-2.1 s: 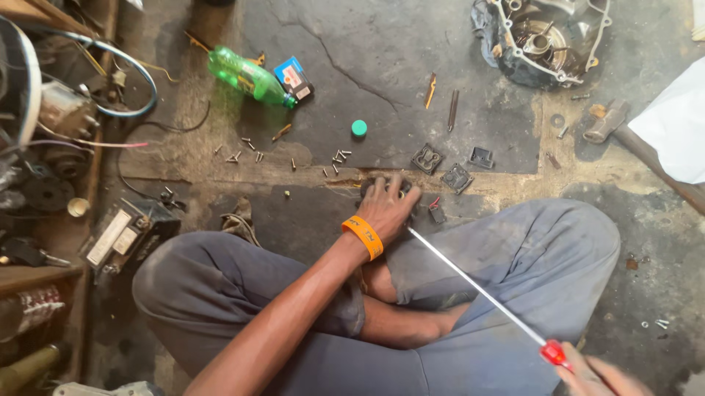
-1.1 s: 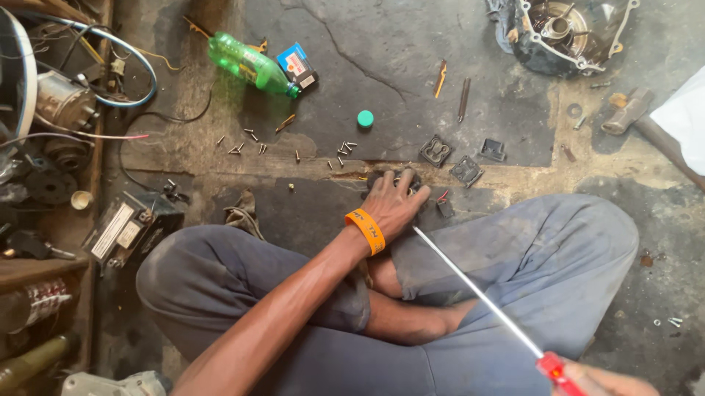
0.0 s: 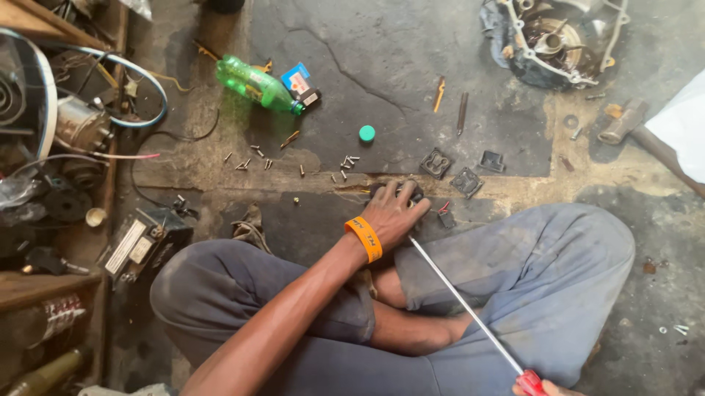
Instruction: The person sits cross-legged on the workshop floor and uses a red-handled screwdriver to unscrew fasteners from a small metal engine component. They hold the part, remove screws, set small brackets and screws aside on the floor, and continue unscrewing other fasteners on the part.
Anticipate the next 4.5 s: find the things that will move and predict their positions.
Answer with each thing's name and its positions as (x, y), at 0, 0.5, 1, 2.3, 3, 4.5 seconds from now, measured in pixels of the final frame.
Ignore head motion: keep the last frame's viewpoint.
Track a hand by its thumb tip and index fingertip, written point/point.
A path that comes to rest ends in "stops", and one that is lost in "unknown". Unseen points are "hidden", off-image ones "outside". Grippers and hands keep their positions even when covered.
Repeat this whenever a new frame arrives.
red-handled screwdriver: (489, 333) (505, 332) (491, 332) (499, 321) (488, 324) (490, 330)
right hand: (526, 382)/(509, 364) (546, 388)/(536, 358) outside/(518, 380) (541, 367)/(536, 351) (538, 373)/(516, 365) (532, 384)/(516, 372)

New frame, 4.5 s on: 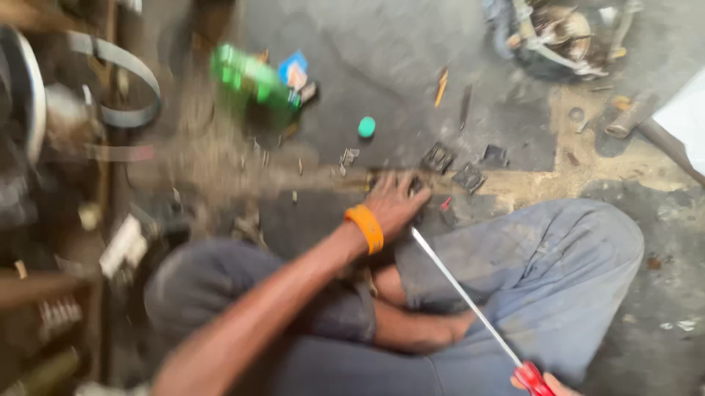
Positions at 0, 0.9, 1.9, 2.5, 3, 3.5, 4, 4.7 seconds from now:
red-handled screwdriver: (488, 324) (480, 316) (510, 299) (511, 298) (518, 300) (517, 305) (504, 302) (508, 308)
left hand: (407, 208)/(426, 188) (407, 203)/(424, 187) (425, 213)/(424, 188) (427, 212)/(421, 188) (418, 217)/(424, 186) stops
right hand: (530, 378)/(514, 366) (513, 366)/(499, 351) (548, 350)/(554, 325) (551, 349)/(557, 324) (565, 358)/(576, 339) (576, 355)/(554, 348) (552, 364)/(541, 349) (561, 376)/(544, 354)

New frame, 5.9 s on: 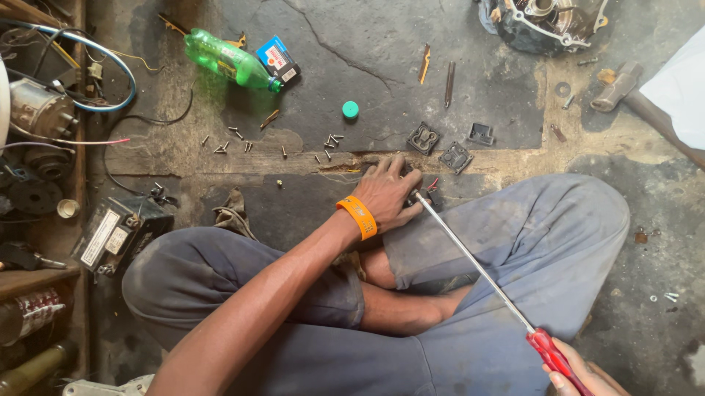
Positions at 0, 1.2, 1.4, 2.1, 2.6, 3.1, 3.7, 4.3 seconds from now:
red-handled screwdriver: (504, 297) (511, 299) (512, 300) (511, 306) (511, 298) (524, 232) (378, 100) (385, 102)
small metal engine component: (394, 185) (396, 187) (394, 191) (396, 191) (396, 189) (388, 166) (374, 170) (370, 179)
left hand: (421, 208)/(413, 183) (418, 211)/(416, 187) (416, 215)/(414, 190) (418, 215)/(417, 187) (418, 212)/(417, 187) (407, 160)/(397, 150) (351, 121)/(379, 140) (388, 180)/(366, 152)

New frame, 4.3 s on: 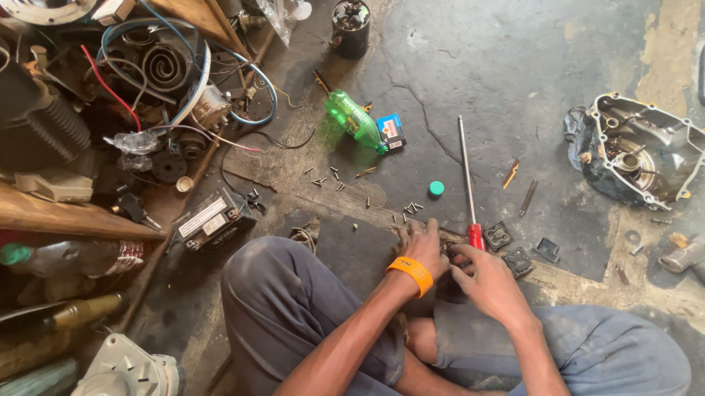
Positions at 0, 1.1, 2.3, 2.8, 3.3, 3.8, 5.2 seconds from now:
small metal engine component: (432, 255) (410, 260) (414, 262) (416, 263) (418, 264) (415, 265) (417, 269)
left hand: (446, 262)/(433, 230) (373, 187)/(367, 185) (418, 236)/(419, 236) (419, 232)/(419, 236) (422, 234)/(429, 234) (416, 240)/(417, 229) (426, 251)/(431, 240)
right hand: (455, 268)/(456, 249) (454, 264)/(456, 251) (448, 268)/(450, 250) (450, 270)/(455, 255) (448, 269)/(452, 251) (433, 256)/(426, 240) (435, 254)/(432, 242)

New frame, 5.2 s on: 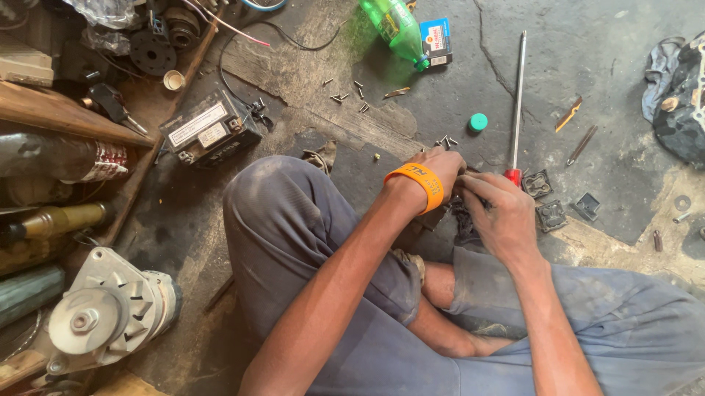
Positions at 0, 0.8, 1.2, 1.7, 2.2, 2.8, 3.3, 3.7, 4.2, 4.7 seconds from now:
small metal engine component: (438, 207) (440, 206) (438, 204) (436, 205) (436, 204) (438, 204) (443, 198) (459, 194) (464, 197) (465, 200)
left hand: (450, 189)/(456, 177) (447, 187)/(456, 178) (447, 185)/(455, 176) (443, 188)/(452, 176) (443, 190)/(448, 179) (445, 191)/(445, 175) (449, 188)/(446, 166) (455, 176)/(453, 176) (461, 181)/(462, 181) (465, 190)/(470, 182)
right hand: (464, 192)/(464, 179) (461, 193)/(462, 178) (455, 193)/(462, 175) (455, 193)/(461, 183) (458, 198)/(457, 178) (460, 195)/(457, 181) (452, 196)/(465, 184) (457, 202)/(465, 168) stops

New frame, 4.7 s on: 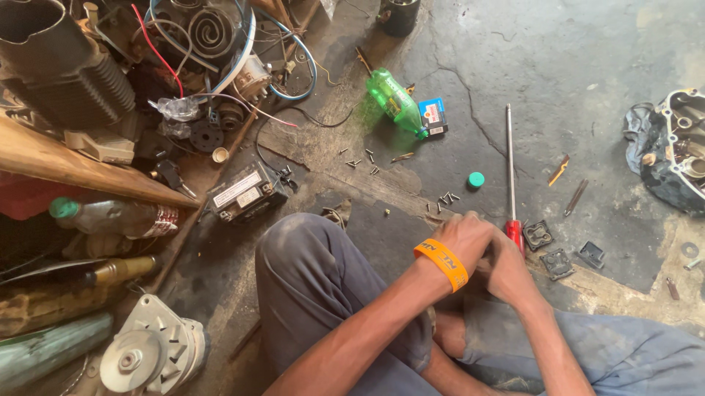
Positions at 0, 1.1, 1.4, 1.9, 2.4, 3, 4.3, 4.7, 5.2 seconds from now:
red-handled screwdriver: (512, 188) (512, 188) (512, 188) (512, 188) (512, 188) (504, 183) (586, 157) (559, 171) (556, 168)
small metal engine component: (477, 253) (447, 250) (446, 251) (445, 252) (437, 243) (446, 226) (458, 224) (468, 226) (470, 226)
left hand: (475, 243)/(479, 235) (445, 253)/(442, 231) (442, 257)/(440, 235) (443, 255)/(439, 235) (436, 248)/(432, 229) (442, 229)/(454, 208) (489, 220)/(502, 203) (486, 224)/(492, 218) (486, 221)/(489, 215)
right hand: (471, 259)/(472, 229) (456, 245)/(462, 233) (461, 246)/(460, 233) (462, 245)/(458, 232) (452, 240)/(452, 230) (490, 243)/(517, 224) (655, 60)/outside (617, 102)/(692, 36) (609, 109)/(676, 43)

